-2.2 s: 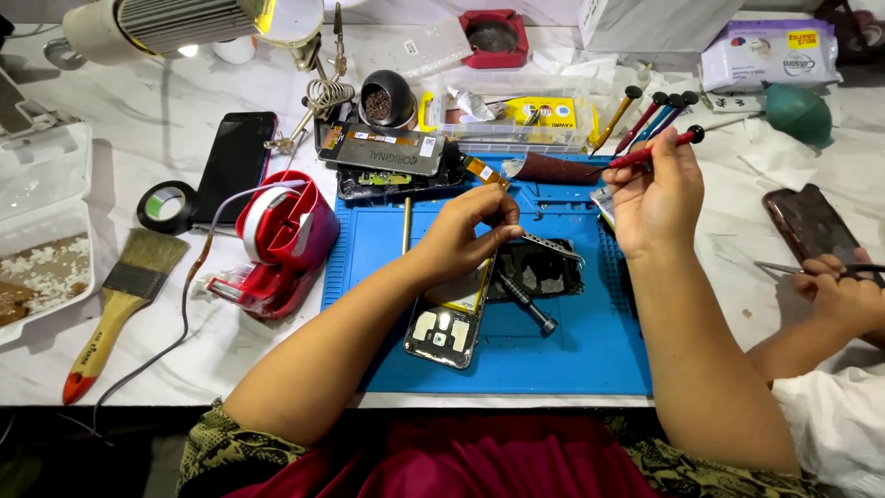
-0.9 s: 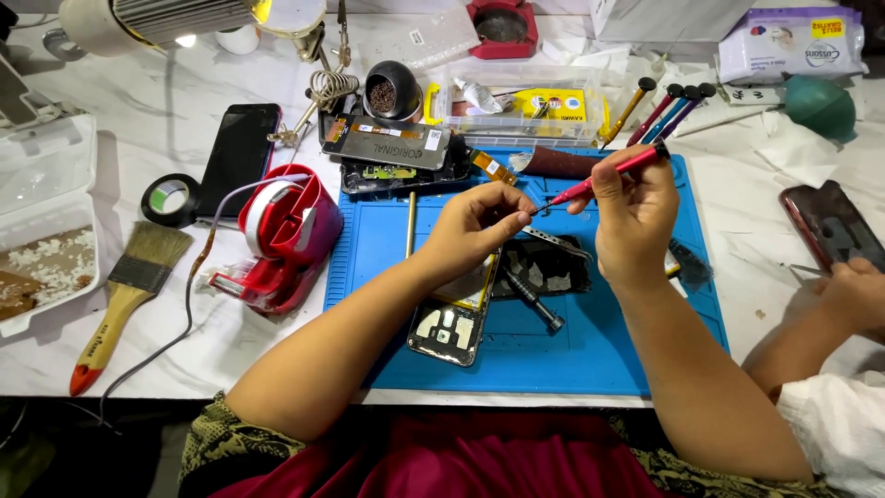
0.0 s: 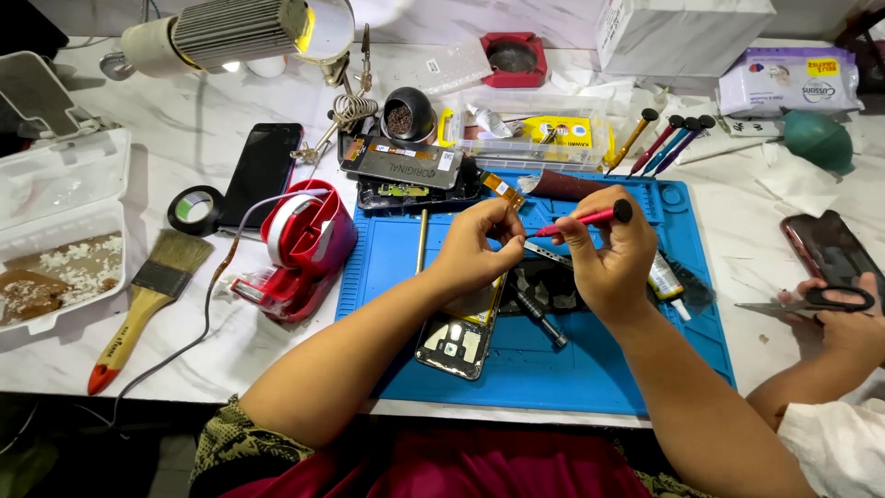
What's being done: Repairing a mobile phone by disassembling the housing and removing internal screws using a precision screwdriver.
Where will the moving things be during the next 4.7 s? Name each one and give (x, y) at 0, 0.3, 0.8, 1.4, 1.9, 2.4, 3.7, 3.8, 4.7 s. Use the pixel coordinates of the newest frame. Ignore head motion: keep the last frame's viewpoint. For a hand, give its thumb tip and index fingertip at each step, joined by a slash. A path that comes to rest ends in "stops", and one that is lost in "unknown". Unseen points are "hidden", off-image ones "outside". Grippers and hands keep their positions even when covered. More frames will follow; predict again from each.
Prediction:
red precision screwdriver: (581, 221) (574, 225) (563, 228) (578, 221) (574, 230) (572, 233) (573, 229) (574, 231) (703, 301)
left hand: (524, 239)/(520, 241) (521, 246)/(520, 249) (525, 255)/(520, 261) (534, 246)/(530, 246) (528, 234)/(528, 234) (512, 236)/(522, 241) (514, 236)/(515, 238) (515, 235)/(515, 236) (500, 216)/(498, 226)
right hand: (564, 215)/(576, 223) (563, 216)/(573, 227) (548, 225)/(558, 234) (563, 217)/(571, 222) (556, 227)/(562, 230) (558, 232)/(565, 234) (566, 223)/(571, 228) (563, 227)/(568, 231) (674, 318)/(685, 297)

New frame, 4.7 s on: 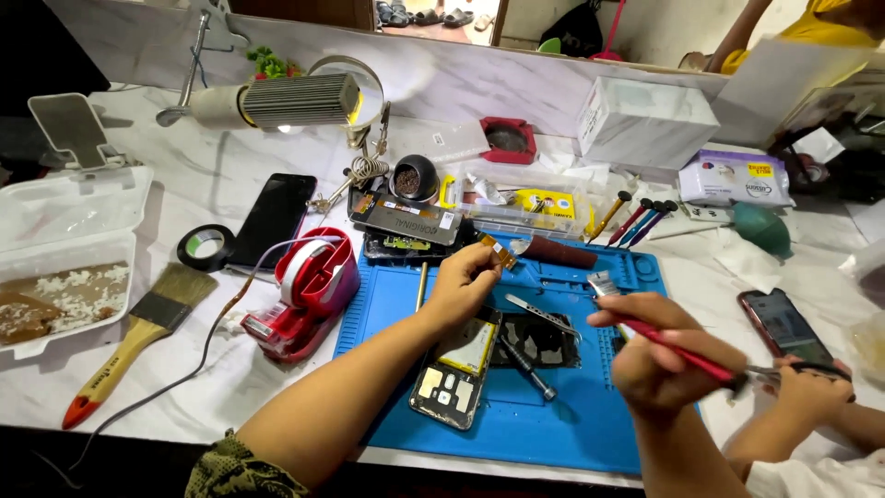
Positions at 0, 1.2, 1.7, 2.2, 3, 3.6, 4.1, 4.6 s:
red precision screwdriver: (675, 350) (564, 277) (580, 288) (568, 291) (563, 289) (550, 293) stops
left hand: (495, 273)/(493, 282) (518, 289)/(521, 286) (510, 287)/(512, 286) (522, 288)/(526, 286) (528, 288)/(528, 286) (529, 300)/(530, 299) stops
right hand: (652, 364)/(660, 347) (539, 274)/(554, 275) (546, 286)/(559, 283) (541, 288)/(550, 284) (540, 290)/(555, 280) (529, 293)/(538, 279) (531, 294)/(542, 285) (532, 296)/(543, 289)

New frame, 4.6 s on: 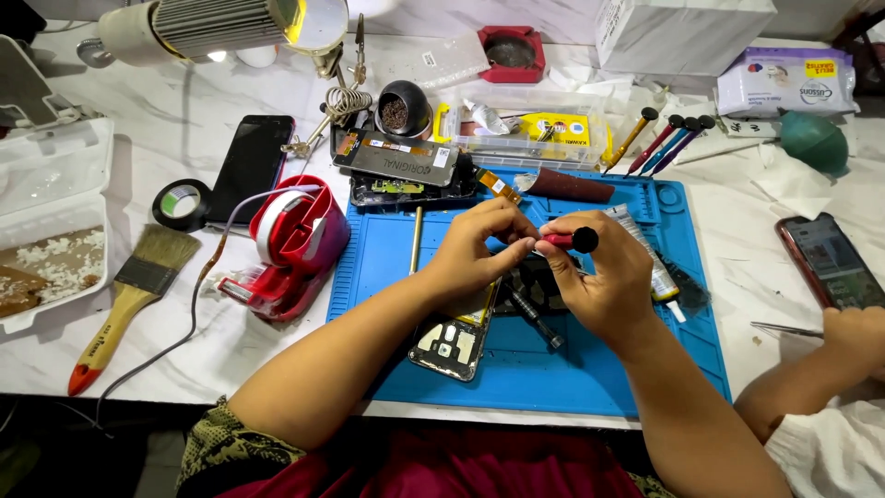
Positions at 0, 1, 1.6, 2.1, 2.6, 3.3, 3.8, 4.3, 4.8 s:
red precision screwdriver: (561, 241) (566, 242) (564, 273) (557, 281) (551, 288) (583, 297) (555, 271) (585, 245) (580, 249)
left hand: (536, 241)/(531, 239) (525, 244)/(522, 246) (523, 243)/(518, 246) (520, 245)/(514, 248) (516, 237)/(517, 241) (509, 233)/(510, 243) (530, 235)/(534, 238) stops
right hand: (539, 240)/(552, 231) (541, 241)/(551, 233) (530, 262)/(550, 258) (525, 269)/(541, 263) (527, 270)/(533, 266) (553, 280)/(568, 279) (536, 269)/(543, 259) (554, 242)/(571, 234) (551, 246)/(570, 239)

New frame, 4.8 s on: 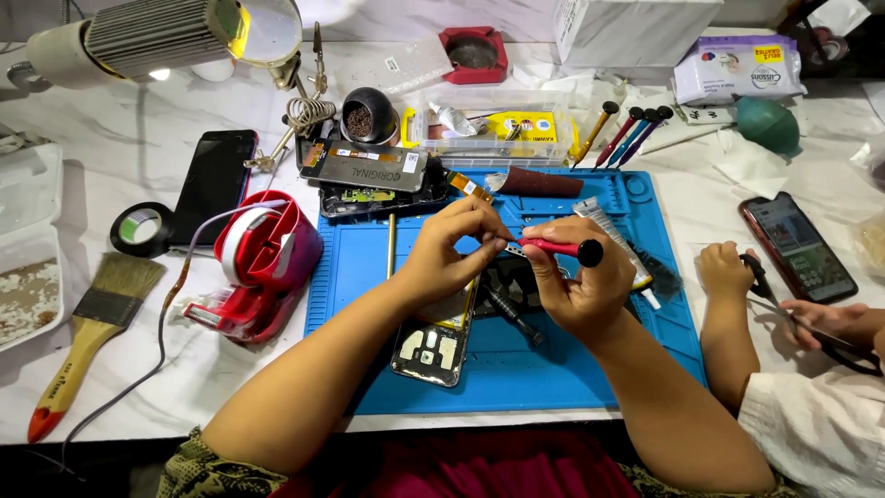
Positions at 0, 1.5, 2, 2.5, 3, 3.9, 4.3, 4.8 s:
red precision screwdriver: (553, 246) (451, 275) (458, 269) (458, 271) (457, 272) (456, 273) (486, 252) (558, 212)
opened phone with exposed battery: (437, 325) (439, 319) (444, 319) (447, 319) (450, 321) (447, 321) (443, 319) (468, 234)
left hand: (509, 237)/(508, 242) (467, 255)/(457, 253) (463, 252)/(471, 240) (462, 247)/(459, 247) (462, 245)/(458, 242) (463, 264)/(468, 240) (473, 279)/(464, 253) (472, 200)/(462, 189)
right hand: (524, 246)/(543, 238) (443, 290)/(464, 234) (455, 275)/(469, 220) (450, 278)/(462, 226) (451, 278)/(458, 225) (451, 282)/(457, 224) (475, 259)/(498, 195) (563, 194)/(593, 159)

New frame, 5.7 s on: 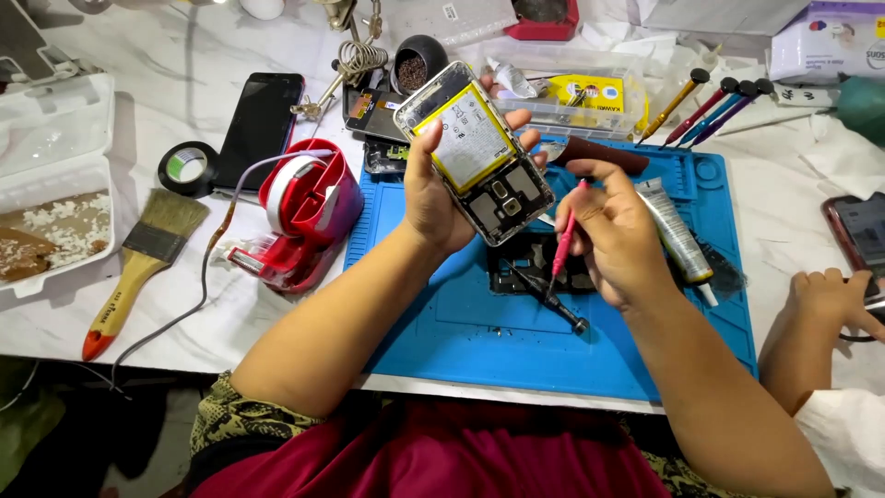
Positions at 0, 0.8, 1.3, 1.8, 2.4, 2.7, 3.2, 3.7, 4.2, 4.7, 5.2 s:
red precision screwdriver: (564, 239) (570, 195) (561, 199) (557, 219) (558, 227) (555, 226) (565, 206) (595, 215) (602, 235) stops
opened phone with exposed battery: (474, 152) (459, 145) (478, 161) (492, 175) (495, 190) (493, 189) (477, 166) (469, 159) (459, 152) (467, 158) (503, 188)
left hand: (442, 125)/(492, 87) (393, 110)/(484, 93) (427, 126)/(518, 115) (453, 121)/(532, 130) (460, 116)/(545, 159) (460, 118)/(543, 154) (439, 110)/(526, 133) (435, 108)/(506, 119) (431, 101)/(491, 103) (447, 117)/(504, 118) (479, 156)/(543, 140)
right hand: (569, 192)/(560, 172) (573, 204)/(563, 178) (572, 203)/(555, 182) (578, 210)/(555, 209) (564, 219)/(544, 228) (567, 226)/(539, 212) (569, 215)/(552, 203) (600, 223)/(599, 206) (688, 210)/(694, 197) (676, 313)/(693, 289) (671, 322)/(671, 302)

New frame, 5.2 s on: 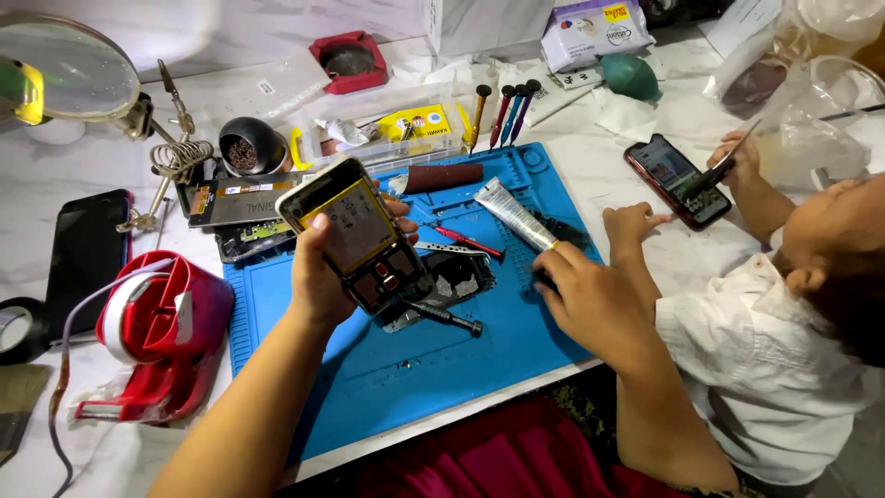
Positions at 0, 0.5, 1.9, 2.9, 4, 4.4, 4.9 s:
opened phone with exposed battery: (354, 235) (382, 250) (375, 249) (386, 256) (391, 255) (406, 265) (409, 264)
black-handled pry blade: (545, 281) (523, 280) (476, 268) (486, 275) (484, 265) (488, 289) (485, 286)
left hand: (315, 215)/(376, 180) (336, 228)/(406, 187) (316, 210)/(403, 191) (329, 211)/(420, 199) (341, 212)/(429, 205) (359, 225)/(433, 221) (370, 226)/(441, 230)
right hand: (547, 293)/(541, 277) (500, 273)/(518, 250) (460, 262)/(461, 256) (472, 275)/(474, 268) (463, 272)/(464, 265) (472, 288)/(473, 279) (465, 297)/(470, 288)

